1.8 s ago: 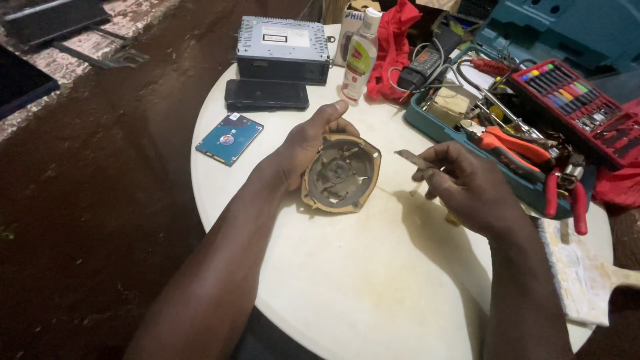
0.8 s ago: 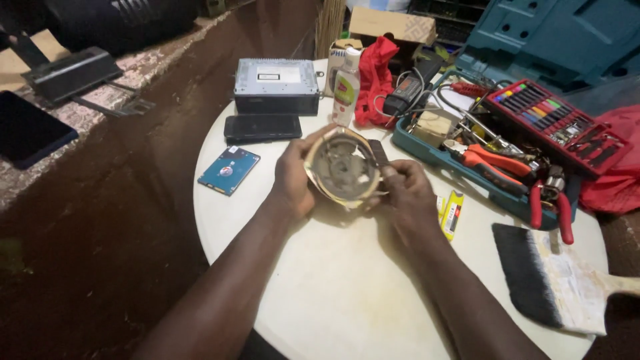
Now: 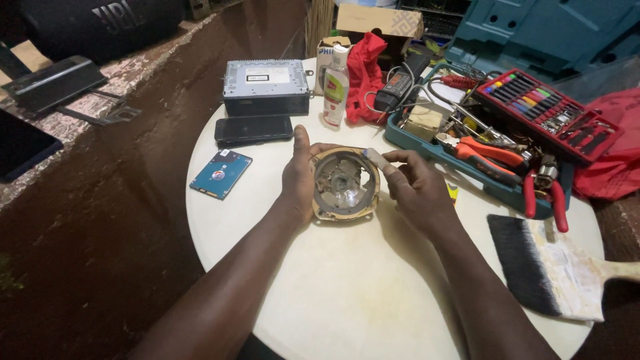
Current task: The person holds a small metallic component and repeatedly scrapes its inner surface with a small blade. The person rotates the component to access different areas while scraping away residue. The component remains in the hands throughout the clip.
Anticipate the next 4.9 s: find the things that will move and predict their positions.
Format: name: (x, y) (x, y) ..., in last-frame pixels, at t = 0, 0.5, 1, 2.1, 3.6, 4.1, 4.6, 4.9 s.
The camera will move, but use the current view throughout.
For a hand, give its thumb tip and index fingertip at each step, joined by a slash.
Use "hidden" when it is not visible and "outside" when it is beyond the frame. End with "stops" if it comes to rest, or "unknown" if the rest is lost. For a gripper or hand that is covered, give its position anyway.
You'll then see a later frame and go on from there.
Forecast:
left hand: (293, 132)/(343, 154) (289, 134)/(340, 154) (297, 130)/(347, 157) (302, 134)/(347, 160) (306, 139)/(350, 163) (307, 140)/(350, 167) (308, 139)/(355, 172) (304, 136)/(355, 174)
right hand: (388, 167)/(384, 159) (388, 170)/(382, 152) (383, 171)/(377, 153) (390, 178)/(380, 179) (379, 167)/(384, 161) (380, 168)/(383, 163) stops

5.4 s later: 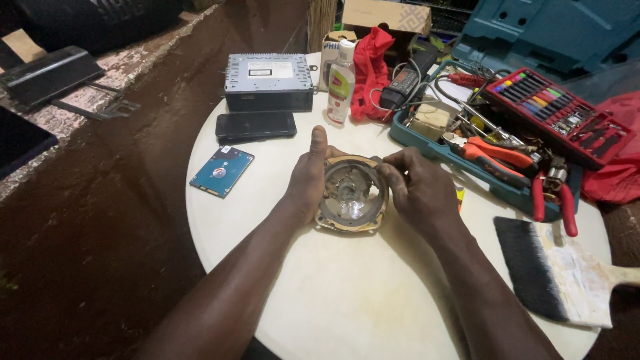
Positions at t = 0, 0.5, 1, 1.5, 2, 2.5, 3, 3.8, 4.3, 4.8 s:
snap-off utility blade: (380, 163) (378, 163) (376, 165) (381, 169) (394, 156) (379, 170) (382, 183) (381, 185) (395, 174) (408, 164)
left hand: (314, 132)/(357, 169) (321, 130)/(359, 170) (316, 127)/(359, 171) (330, 132)/(364, 176) (323, 131)/(365, 173) (335, 135)/(368, 173) (328, 137)/(365, 175) (325, 134)/(365, 174) (329, 129)/(367, 170) (353, 168)/(361, 156)
right hand: (385, 168)/(387, 162) (384, 166)/(385, 158) (384, 165)/(385, 161) (385, 170)/(387, 168) (391, 164)/(400, 159) (371, 185)/(373, 173) (369, 186)/(364, 179) (372, 197)/(364, 177) (372, 198)/(370, 178) (381, 177)/(378, 178)

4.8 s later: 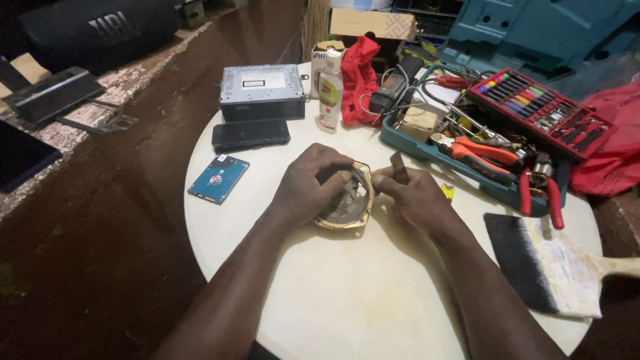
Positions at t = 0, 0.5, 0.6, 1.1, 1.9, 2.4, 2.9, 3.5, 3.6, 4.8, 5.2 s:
small round metal speaker: (343, 197) (340, 196) (341, 194) (339, 180) (348, 186) (351, 190) (344, 187) (326, 177) (329, 180) (333, 185) (334, 186)
snap-off utility blade: (399, 168) (400, 162) (401, 163) (393, 172) (381, 188) (396, 182) (390, 165) (367, 188) (369, 192) (367, 200) (365, 201)
left hand: (345, 174)/(352, 161) (336, 166)/(343, 158) (335, 166)/(342, 156) (323, 154)/(318, 138) (324, 164)/(324, 144) (333, 172)/(337, 171) (340, 156)/(326, 149) (319, 145)/(329, 150) (320, 145)/(329, 151) (324, 149)/(334, 160) (324, 148)/(334, 160)
right hand: (373, 181)/(371, 182) (372, 178)/(368, 167) (371, 178)/(369, 167) (379, 182)/(371, 166) (368, 196)/(362, 192) (381, 191)/(385, 205) (373, 179)/(366, 166) (380, 188)/(376, 203) (380, 194)/(379, 209) (373, 196)/(371, 206) (373, 202)/(369, 207)

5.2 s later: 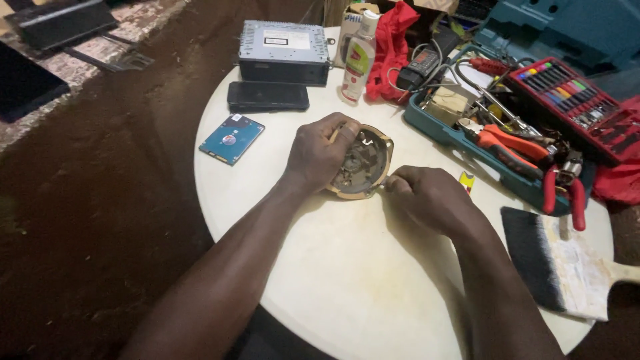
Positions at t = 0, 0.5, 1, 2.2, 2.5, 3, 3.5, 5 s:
small round metal speaker: (358, 162) (359, 161) (358, 138) (394, 169) (392, 165) (385, 165) stops
snap-off utility blade: (385, 182) (388, 180) (397, 157) (442, 142) (434, 141) (427, 149) (449, 137) hidden
left hand: (353, 120)/(361, 134) (354, 122)/(360, 136) (333, 109)/(338, 119) (393, 129)/(395, 129) (381, 130)/(392, 140) (364, 132)/(375, 136) stops
right hand: (394, 184)/(388, 189) (398, 179)/(394, 192) (377, 173)/(380, 160) (419, 155)/(423, 146) (426, 156)/(430, 150) (406, 166)/(413, 152) (455, 147)/(443, 147) (419, 161)/(413, 158)

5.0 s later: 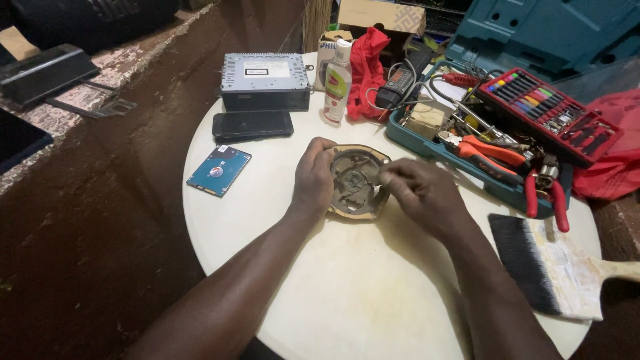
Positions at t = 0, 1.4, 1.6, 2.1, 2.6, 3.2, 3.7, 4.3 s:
small round metal speaker: (357, 183) (359, 187) (359, 187) (357, 187) (358, 189) (361, 187) (360, 186) (361, 196)
left hand: (333, 155)/(343, 157) (365, 172)/(348, 151) (363, 173)/(348, 152) (366, 173)/(350, 155) (372, 175)/(353, 160) (369, 174)/(351, 159) (369, 175)/(352, 157) (353, 166)/(367, 160)
right hand: (385, 175)/(380, 172) (401, 167)/(395, 175) (394, 164)/(398, 170) (389, 164)/(394, 155) (393, 166)/(393, 158) (389, 164)/(391, 155) (395, 164)/(395, 152) (407, 164)/(407, 148)

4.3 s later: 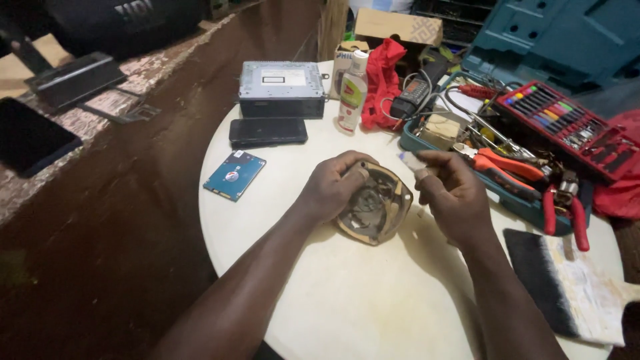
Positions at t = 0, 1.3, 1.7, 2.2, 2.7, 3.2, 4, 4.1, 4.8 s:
small round metal speaker: (373, 203) (372, 190) (357, 199) (364, 204) (374, 205) (374, 196) stops
snap-off utility blade: (412, 162) (419, 158) (392, 163) (391, 176) (391, 178) (435, 144) (408, 161) (409, 163) (433, 148)
left hand: (366, 174)/(380, 167) (357, 177)/(365, 147) (356, 172)/(364, 140) (362, 183)/(374, 147) (371, 180)/(374, 168) (373, 179)/(372, 172) (370, 181)/(373, 172) (371, 180)/(375, 170) (366, 171)/(369, 166)
right hand: (420, 173)/(421, 157) (418, 171)/(419, 164) (408, 171)/(403, 168) (402, 180)/(396, 173) (409, 188)/(408, 177) (438, 156)/(433, 152) (396, 169)/(397, 173) (397, 171)/(398, 176) (432, 160)/(418, 162)

